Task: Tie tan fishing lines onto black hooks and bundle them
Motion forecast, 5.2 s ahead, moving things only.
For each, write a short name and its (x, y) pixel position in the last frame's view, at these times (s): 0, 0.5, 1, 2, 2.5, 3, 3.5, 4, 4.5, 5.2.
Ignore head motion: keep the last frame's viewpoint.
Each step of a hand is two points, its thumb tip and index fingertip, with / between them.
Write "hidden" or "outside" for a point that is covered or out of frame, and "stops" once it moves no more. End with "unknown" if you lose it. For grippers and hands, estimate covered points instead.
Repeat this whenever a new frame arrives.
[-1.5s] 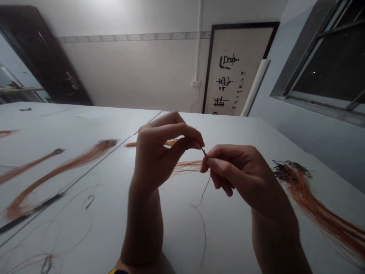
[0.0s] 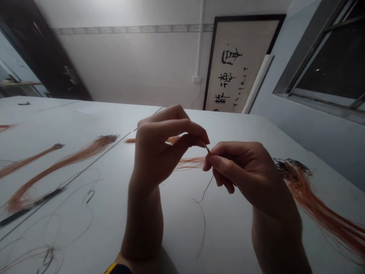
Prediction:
black hook with tan line: (212, 164) (212, 163) (212, 163) (212, 163) (212, 163) (210, 162) (223, 172) (227, 184) (237, 153) (234, 137)
left hand: (206, 134)/(209, 144) (207, 133)/(208, 143) (207, 131)/(209, 143) (208, 132)/(210, 145) (208, 133)/(210, 143) (206, 134)/(208, 143) (227, 157)/(229, 144) (233, 165)/(257, 139) (245, 142)/(241, 97) (198, 149)/(195, 152)
right hand: (209, 160)/(207, 173) (208, 160)/(208, 173) (208, 159)/(207, 172) (207, 158)/(206, 171) (208, 157)/(207, 173) (204, 156)/(205, 167) (218, 154)/(220, 158) (227, 165)/(223, 168) (243, 134)/(242, 138) (246, 130)/(246, 133)

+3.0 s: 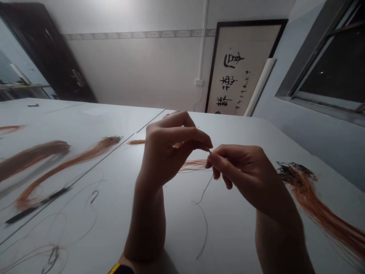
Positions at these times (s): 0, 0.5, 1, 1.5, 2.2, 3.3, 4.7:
black hook with tan line: (213, 164) (225, 174) (229, 186) (239, 156) (236, 140) hidden hidden
small bundle of tan lines with black hooks: (194, 165) (194, 165) (194, 165) (194, 165) (194, 165) (194, 165) (212, 163)
left hand: (209, 138)/(211, 146) (230, 160)/(231, 148) (235, 167)/(259, 144) (247, 145)/(243, 102) (200, 152)/(197, 154) (180, 150)/(178, 144) (178, 171)/(177, 160)
right hand: (207, 159)/(208, 169) (220, 157)/(223, 161) (229, 168)/(225, 171) (245, 138)/(244, 142) (248, 133)/(248, 136) (235, 146)/(235, 147) unknown

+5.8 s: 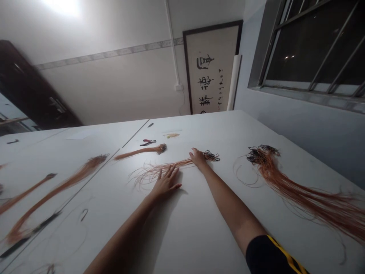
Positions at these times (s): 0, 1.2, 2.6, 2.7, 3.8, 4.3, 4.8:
left hand: (181, 184)/(180, 170) (187, 175)/(181, 168) (187, 171)/(186, 163) (185, 171)/(184, 163) (144, 170)/(142, 166) (134, 162)/(131, 157) (184, 164)/(183, 159)

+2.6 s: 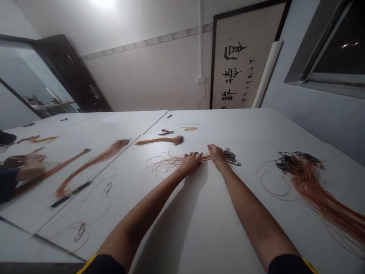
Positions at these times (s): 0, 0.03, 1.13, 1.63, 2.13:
left hand: (202, 164)/(201, 156) (200, 164)/(199, 156) (160, 156)/(158, 152) (151, 147)/(149, 142) (199, 157)/(198, 152)

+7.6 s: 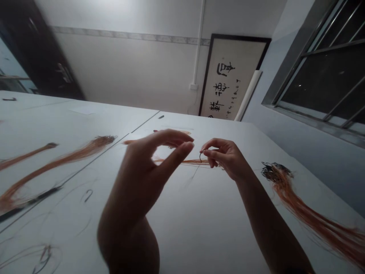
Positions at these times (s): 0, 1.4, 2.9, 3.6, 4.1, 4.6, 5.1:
black hook with tan line: (200, 161) (199, 156) (212, 160) (212, 161) (209, 161) (213, 158) (212, 156)
left hand: (192, 145)/(190, 139) (202, 136)/(194, 131) (208, 135)/(213, 148) (206, 135)/(213, 147) (200, 140)/(211, 148) (210, 145)/(216, 144) (210, 141)/(212, 136)
right hand: (202, 152)/(204, 152) (198, 149)/(195, 161) (209, 159)/(205, 166) (209, 158)/(206, 167) (207, 160)/(206, 168) (211, 157)/(209, 166) (212, 153)/(209, 163)

